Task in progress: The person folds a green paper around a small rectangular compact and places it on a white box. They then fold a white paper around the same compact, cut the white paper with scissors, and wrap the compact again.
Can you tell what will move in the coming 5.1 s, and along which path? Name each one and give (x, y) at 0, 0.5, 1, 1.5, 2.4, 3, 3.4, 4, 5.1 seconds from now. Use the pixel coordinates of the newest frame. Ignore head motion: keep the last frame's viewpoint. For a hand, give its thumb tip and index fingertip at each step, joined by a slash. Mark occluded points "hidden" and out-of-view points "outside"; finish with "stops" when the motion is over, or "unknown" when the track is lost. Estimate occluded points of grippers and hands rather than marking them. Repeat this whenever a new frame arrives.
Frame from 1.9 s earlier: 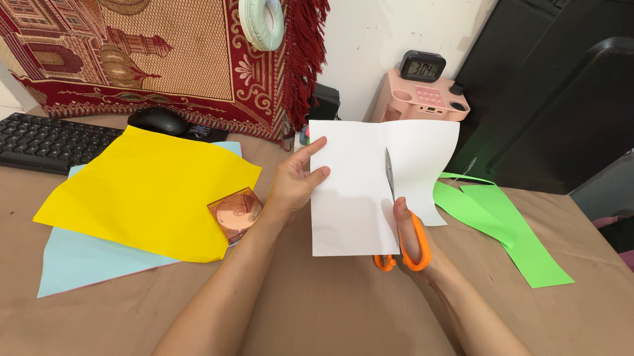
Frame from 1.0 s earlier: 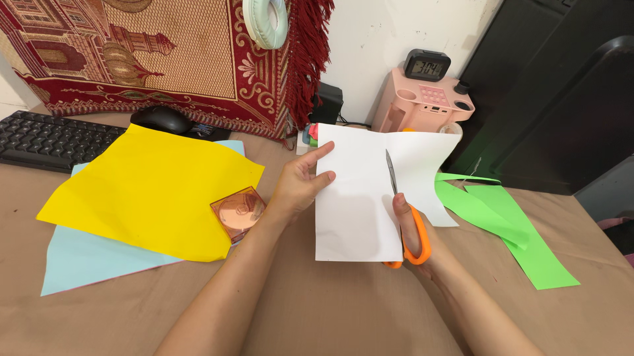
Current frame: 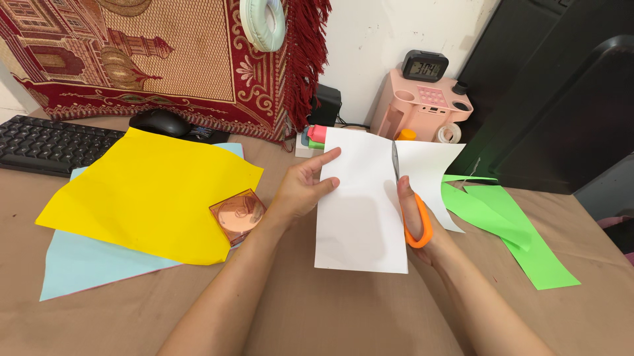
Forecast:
orange-handled scissors: (405, 196) (404, 192) (400, 205) (437, 223) (415, 244) (415, 244) (403, 237) (379, 212) (442, 202)
narrow white paper sheet: (360, 201) (358, 204) (346, 210) (339, 204) (343, 205) (346, 208) (349, 205) (324, 191) (328, 238)
square white paper offcut: (429, 176) (426, 178) (428, 180) (428, 180) (432, 190) (458, 195) (453, 234) (445, 239) (491, 247)
left hand: (338, 183)/(339, 151) (338, 185)/(340, 153) (335, 176)/(337, 155) (329, 171)/(319, 155) (330, 178)/(322, 154) (323, 189)/(325, 163) (322, 183)/(329, 163) (297, 171)/(304, 151) (289, 197)/(281, 162)
right hand: (406, 177)/(383, 189) (405, 171)/(379, 183) (395, 186)/(390, 211) (432, 231)/(432, 223) (422, 237)/(426, 205) (465, 215)/(463, 207) (409, 231)/(404, 215) (383, 234)/(380, 219) (336, 251)/(345, 215)

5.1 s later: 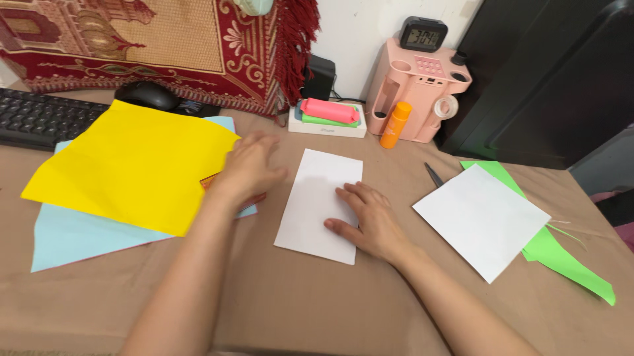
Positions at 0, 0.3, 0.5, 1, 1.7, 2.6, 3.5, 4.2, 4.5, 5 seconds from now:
narrow white paper sheet: (320, 205) (329, 209) (329, 209) (329, 209) (329, 209) (327, 197) (334, 189) (332, 194) stops
rose-gold square compact: (220, 186) (250, 184) (274, 173) (330, 198) (333, 197) (331, 189) (336, 177) (336, 187) stops
left hand: (284, 173)/(275, 138) (253, 215)/(242, 161) (281, 200)/(268, 150) (321, 229)/(335, 160) (311, 221)/(316, 155) (313, 213)/(325, 180) (320, 199)/(321, 177) (319, 195)/(318, 179) (320, 196)/(320, 166) (321, 198)/(311, 148)
right hand: (330, 225)/(340, 191) (336, 222)/(345, 185) (341, 222)/(352, 176) (356, 232)/(356, 177) (344, 257)/(340, 212) (357, 209)/(357, 206) (355, 203)/(358, 199) (353, 203)/(357, 184) (360, 182)/(360, 173) (350, 181)/(358, 172)

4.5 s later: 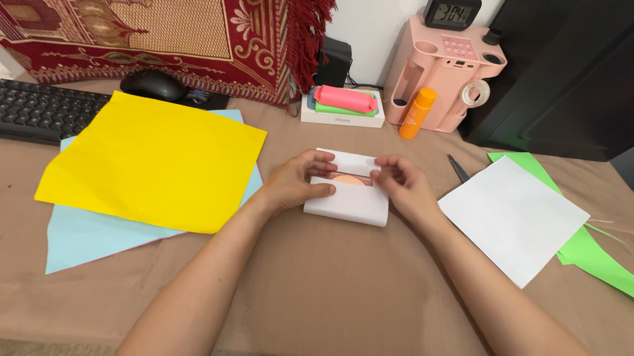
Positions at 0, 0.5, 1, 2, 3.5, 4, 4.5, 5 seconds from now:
narrow white paper sheet: (347, 193) (351, 193) (350, 192) (351, 190) (349, 192) (350, 192) (351, 195) (354, 232)
square white paper offcut: (514, 218) (514, 218) (514, 218) (514, 218) (514, 218) (514, 218) (514, 218) (557, 210)
rose-gold square compact: (349, 180) (349, 180) (349, 180) (349, 180) (350, 179) (348, 179) (361, 192) (361, 192)
left hand: (332, 192)/(332, 159) (334, 193)/(323, 138) (334, 193)/(320, 138) (336, 191)/(316, 134) (332, 192)/(322, 140) (333, 191)/(328, 146) (342, 175)/(328, 133) (408, 208)/(408, 169)
right hand: (376, 176)/(376, 165) (364, 174)/(372, 163) (359, 162)/(364, 155) (395, 146)/(402, 134) (370, 193)/(372, 170) (372, 193)/(361, 186) (426, 197)/(429, 171) (477, 215)/(467, 199)

